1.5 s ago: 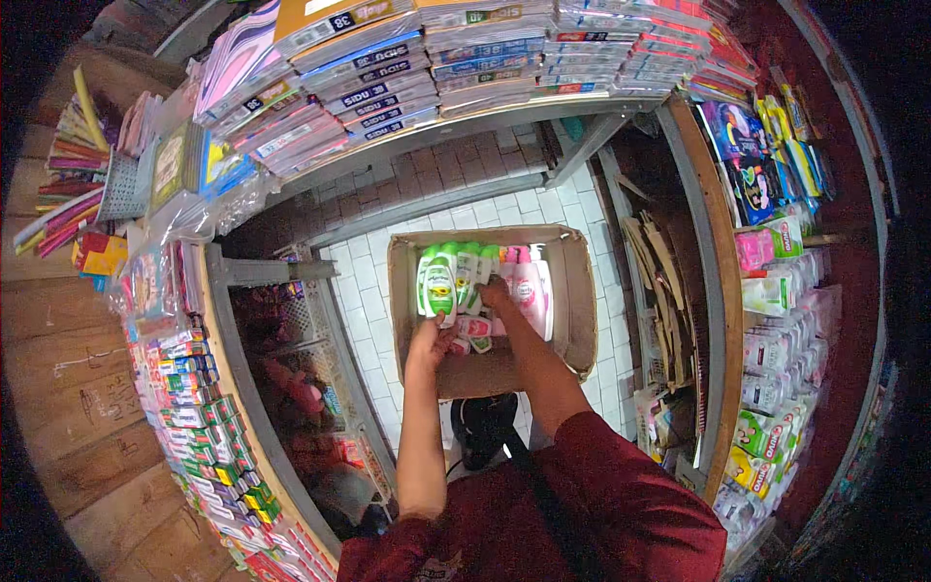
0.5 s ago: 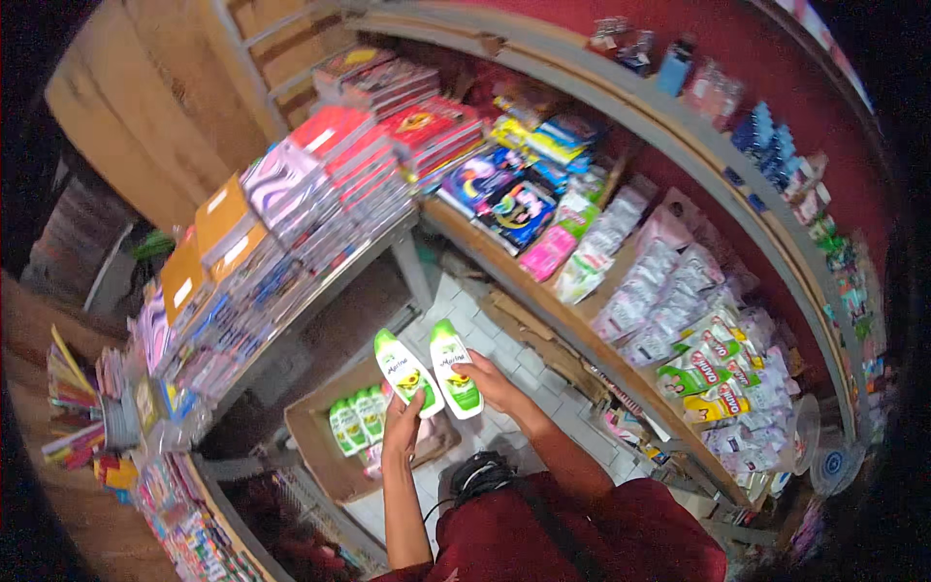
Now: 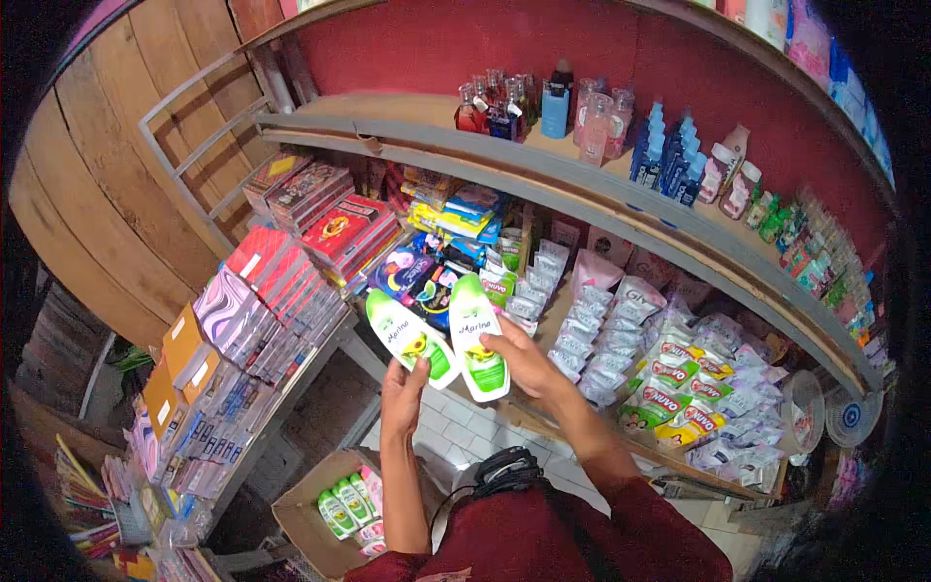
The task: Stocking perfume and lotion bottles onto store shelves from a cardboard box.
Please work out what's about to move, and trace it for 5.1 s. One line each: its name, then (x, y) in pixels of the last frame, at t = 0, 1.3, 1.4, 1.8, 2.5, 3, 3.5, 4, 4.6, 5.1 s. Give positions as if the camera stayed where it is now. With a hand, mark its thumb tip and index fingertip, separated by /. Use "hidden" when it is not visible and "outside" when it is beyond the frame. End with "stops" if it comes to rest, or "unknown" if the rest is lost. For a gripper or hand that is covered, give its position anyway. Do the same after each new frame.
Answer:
green and white Marina lotion bottle: (410, 338) (420, 66) (429, 64) (444, 68) (453, 77) (444, 74) stops
green and white Marina lotion bottle: (477, 338) (472, 69) (479, 69) (489, 74) (497, 86) (511, 91) (515, 93) (506, 89) (501, 86) (493, 83)
left hand: (422, 359)/(421, 343) (428, 79)/(431, 69) (435, 77)/(439, 69) (449, 82)/(451, 78) (457, 93)/(458, 87) (452, 87)/(455, 80) stops
right hand: (481, 338)/(474, 320) (457, 68)/(473, 67) (465, 68)/(482, 67) (482, 79)/(492, 76) (488, 89)/(498, 86) (496, 82)/(511, 81) (507, 85)/(511, 85) (498, 84)/(502, 87) (483, 74)/(498, 77) (474, 67)/(488, 72)

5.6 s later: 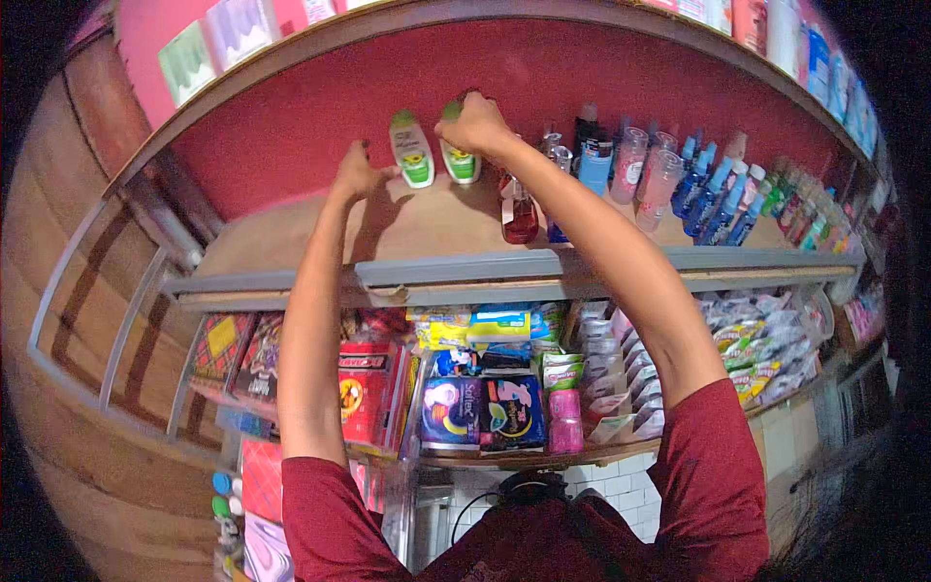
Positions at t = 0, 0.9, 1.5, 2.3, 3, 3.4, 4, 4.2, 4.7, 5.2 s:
green and white Marina lotion bottle: hidden hidden hidden outside outside outside (539, 541) (536, 493) (455, 281) (382, 140)
green and white Marina lotion bottle: hidden hidden hidden outside outside outside (572, 505) (583, 453) (564, 275) (440, 136)
left hand: (399, 168)/(369, 143) (465, 558)/(447, 557) outside outside outside outside (540, 545)/(519, 535) (535, 496)/(515, 485) (454, 297)/(434, 280) (393, 143)/(374, 135)
right hand: (438, 128)/(461, 113) (468, 549)/(465, 550) outside outside outside outside (575, 497)/(551, 489) (579, 450)/(555, 433) (546, 287)/(527, 248) (440, 149)/(451, 128)

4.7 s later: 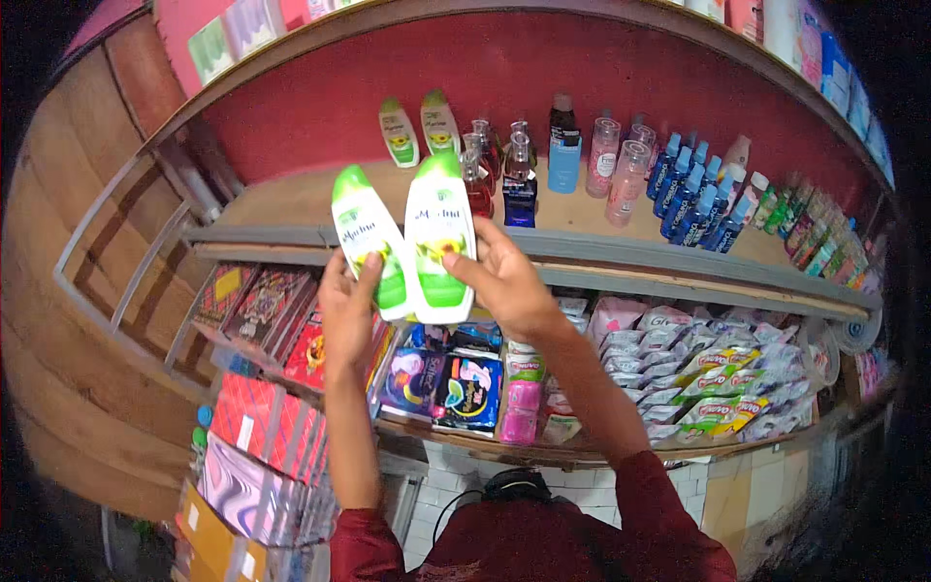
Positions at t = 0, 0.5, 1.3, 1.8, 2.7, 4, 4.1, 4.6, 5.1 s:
green and white Marina lotion bottle: (372, 242) (366, 123) (398, 145) (400, 146) (402, 146) (386, 150) stops
green and white Marina lotion bottle: (439, 239) (415, 121) (443, 142) (447, 144) (444, 142) (429, 145) stops
left hand: (377, 257)/(371, 243) (370, 126)/(360, 118) (398, 160)/(404, 138) (400, 166)/(407, 145) (398, 175)/(406, 157) (318, 256)/(300, 239) (315, 337)/(300, 325) (438, 571)/(428, 572) outside
right hand: (450, 256)/(446, 221) (414, 133)/(429, 114) (448, 155)/(465, 139) (439, 161)/(447, 149) (439, 157)/(446, 148) (329, 263)/(323, 243) (327, 328)/(315, 314) (411, 562)/(399, 560) outside

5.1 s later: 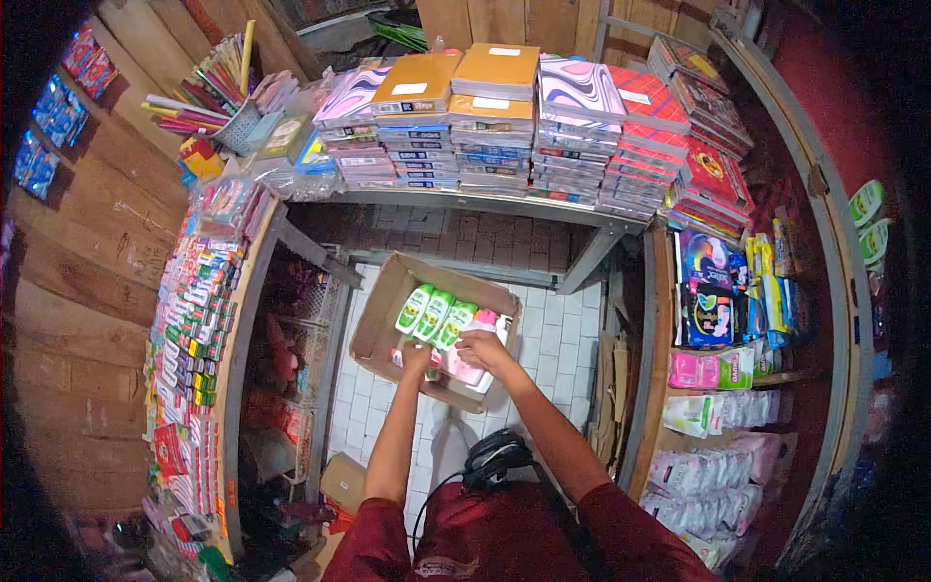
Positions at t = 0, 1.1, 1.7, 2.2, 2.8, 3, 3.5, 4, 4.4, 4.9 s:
green and white Marina lotion bottle: hidden (430, 314) (420, 314) (411, 323) (439, 311) (494, 306) (717, 302) (865, 201) hidden (861, 200)
green and white Marina lotion bottle: hidden (449, 321) (444, 317) (434, 315) (479, 326) (539, 336) (756, 350) (879, 286) hidden (872, 243)
left hand: (432, 343)/(424, 338) (431, 327)/(420, 314) (425, 330)/(416, 324) (415, 335)/(406, 328) (439, 323)/(436, 307) (492, 322)/(489, 306) (708, 326)/(709, 296) (860, 213)/(860, 198) (869, 173)/(871, 165) (856, 203)/(865, 198)
right hand: (465, 341)/(460, 336) (433, 338)/(439, 332) (430, 317)/(432, 324) (421, 317)/(434, 320) (483, 317)/(466, 318) (550, 327)/(529, 318) (766, 354)/(765, 328) (890, 287)/(889, 279) unknown

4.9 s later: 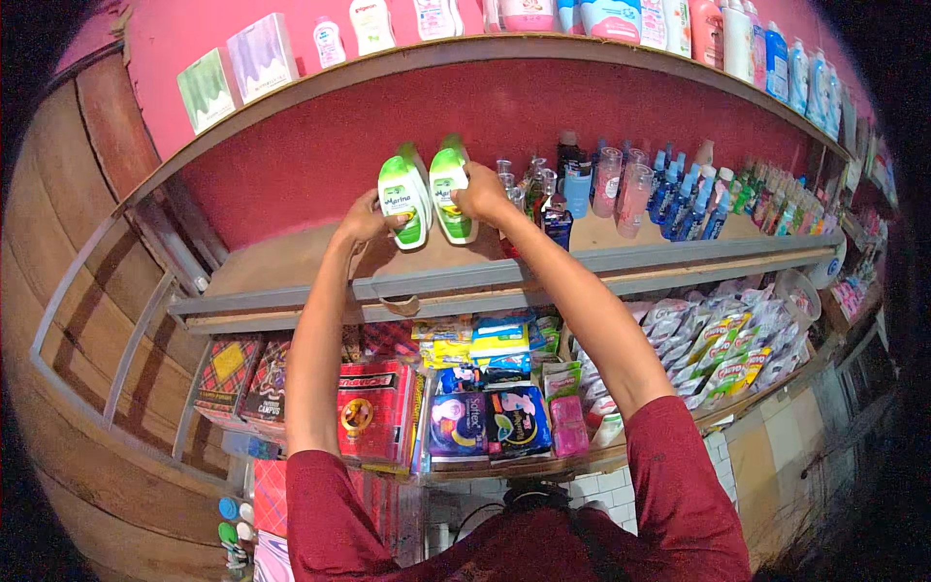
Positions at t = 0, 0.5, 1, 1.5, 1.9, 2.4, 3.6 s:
left hand: (408, 217)/(398, 192) (413, 224)/(411, 195) (411, 229)/(411, 207) (413, 232)/(414, 208) (413, 230)/(411, 204) stops
right hand: (453, 194)/(464, 174) (458, 196)/(467, 180) (456, 208)/(461, 194) (456, 208)/(460, 197) (458, 212)/(469, 199) (449, 212)/(455, 206) (447, 207)/(461, 199)

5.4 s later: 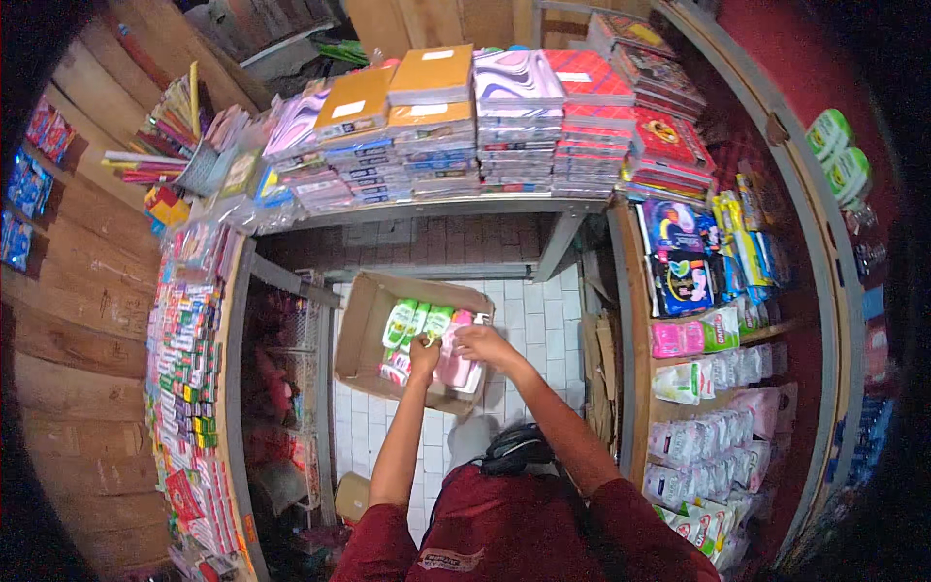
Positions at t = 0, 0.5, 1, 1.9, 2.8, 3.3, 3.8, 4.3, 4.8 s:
green and white Marina lotion bottle: (399, 323) (399, 323) (404, 322) (407, 324) (705, 267) (805, 107) (821, 119) (814, 135) (815, 140)
green and white Marina lotion bottle: (435, 324) (435, 324) (437, 330) (436, 332) (740, 305) (855, 181) (845, 172) (835, 172) (836, 177)
left hand: (437, 339)/(424, 336) (401, 336)/(391, 326) (406, 345)/(398, 330) (409, 344)/(413, 333) (693, 291)/(695, 271) (803, 118)/(801, 110) (817, 122)/(826, 115) (808, 138)/(823, 139) (805, 146)/(821, 148)
right hand: (459, 338)/(455, 333) (432, 351)/(434, 344) (435, 342)/(454, 322) (434, 330)/(443, 321) (740, 302)/(741, 281) (859, 185)/(864, 181) (843, 165)/(859, 179) (831, 176)/(847, 182) (833, 183)/(847, 191)

